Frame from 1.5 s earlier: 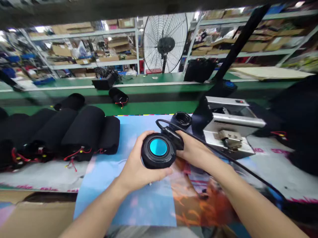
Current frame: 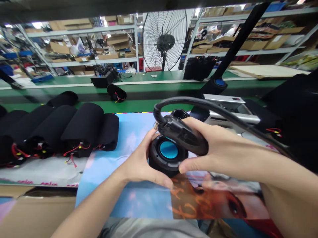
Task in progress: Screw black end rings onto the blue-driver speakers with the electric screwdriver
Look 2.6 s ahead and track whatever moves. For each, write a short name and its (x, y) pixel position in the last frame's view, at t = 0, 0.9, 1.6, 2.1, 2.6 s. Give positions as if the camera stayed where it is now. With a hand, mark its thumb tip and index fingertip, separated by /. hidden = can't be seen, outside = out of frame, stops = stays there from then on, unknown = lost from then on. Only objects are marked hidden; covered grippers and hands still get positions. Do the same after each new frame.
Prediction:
black electric screwdriver: (185, 136) outside hidden hidden hidden
black speaker with blue driver: (166, 155) (200, 150) (204, 150) stops
black end ring: (167, 152) (201, 146) (204, 146) stops
left hand: (174, 196)/(169, 126) (216, 165)/(197, 130) (222, 167)/(202, 130) (221, 167)/(201, 131) (217, 163)/(203, 130)
right hand: (176, 163)/(173, 135) outside/(315, 81) unknown

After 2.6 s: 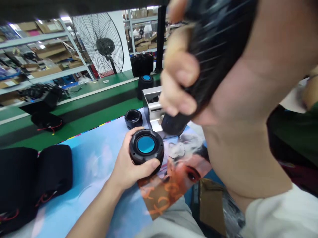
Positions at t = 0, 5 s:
left hand: (159, 158)/(144, 130) (114, 98)/(95, 88)

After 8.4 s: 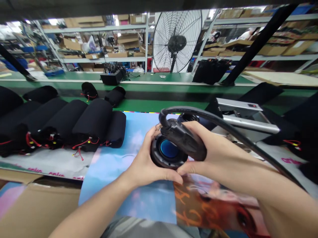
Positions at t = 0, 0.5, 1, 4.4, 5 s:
black electric screwdriver: (185, 139) outside outside hidden outside
black speaker with blue driver: (168, 153) (170, 153) (223, 157) (224, 155) (224, 158)
black end ring: (169, 149) (168, 150) (216, 154) (217, 151) (216, 155)
left hand: (188, 189)/(164, 124) (186, 172)/(167, 133) (253, 181)/(224, 137) (252, 178)/(221, 138) (247, 181)/(218, 134)
right hand: (175, 164)/(175, 135) (254, 114)/(269, 106) outside unknown

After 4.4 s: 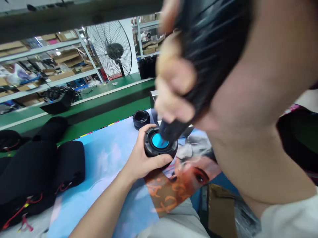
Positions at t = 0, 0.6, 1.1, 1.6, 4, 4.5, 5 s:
black electric screwdriver: (206, 59) (197, 79) (202, 69) (180, 60) hidden (134, 113) (131, 113)
black speaker with blue driver: (32, 175) (32, 175) (32, 175) (32, 175) (32, 175) (130, 152) (134, 158)
left hand: (175, 157)/(158, 130) (174, 161)/(155, 127) (174, 160)/(155, 128) (177, 164)/(158, 130) (30, 150)/outside (127, 174)/(102, 149) (130, 183)/(111, 148)

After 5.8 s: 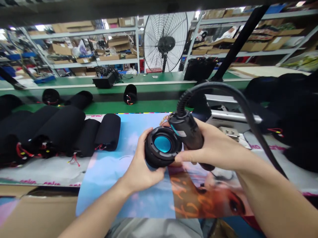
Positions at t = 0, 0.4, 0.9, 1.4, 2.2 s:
black electric screwdriver: (190, 134) (197, 135) (188, 137) (183, 142) outside
black speaker with blue driver: (162, 149) (162, 148) (161, 149) (160, 149) (186, 150)
black end ring: (164, 143) (165, 143) (161, 146) (161, 147) (187, 148)
left hand: (166, 168)/(152, 129) (178, 167)/(153, 129) (178, 170)/(155, 131) (178, 174)/(157, 132) (205, 165)/(190, 130)
right hand: (174, 156)/(167, 123) (168, 158)/(168, 126) (165, 162)/(165, 132) (164, 155)/(171, 139) unknown

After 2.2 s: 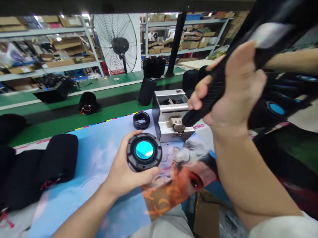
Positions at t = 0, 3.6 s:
black electric screwdriver: (241, 59) (235, 65)
black speaker with blue driver: (145, 153) (159, 149)
black end ring: (145, 151) (159, 146)
left hand: (156, 166)/(140, 134) (177, 168)/(153, 129)

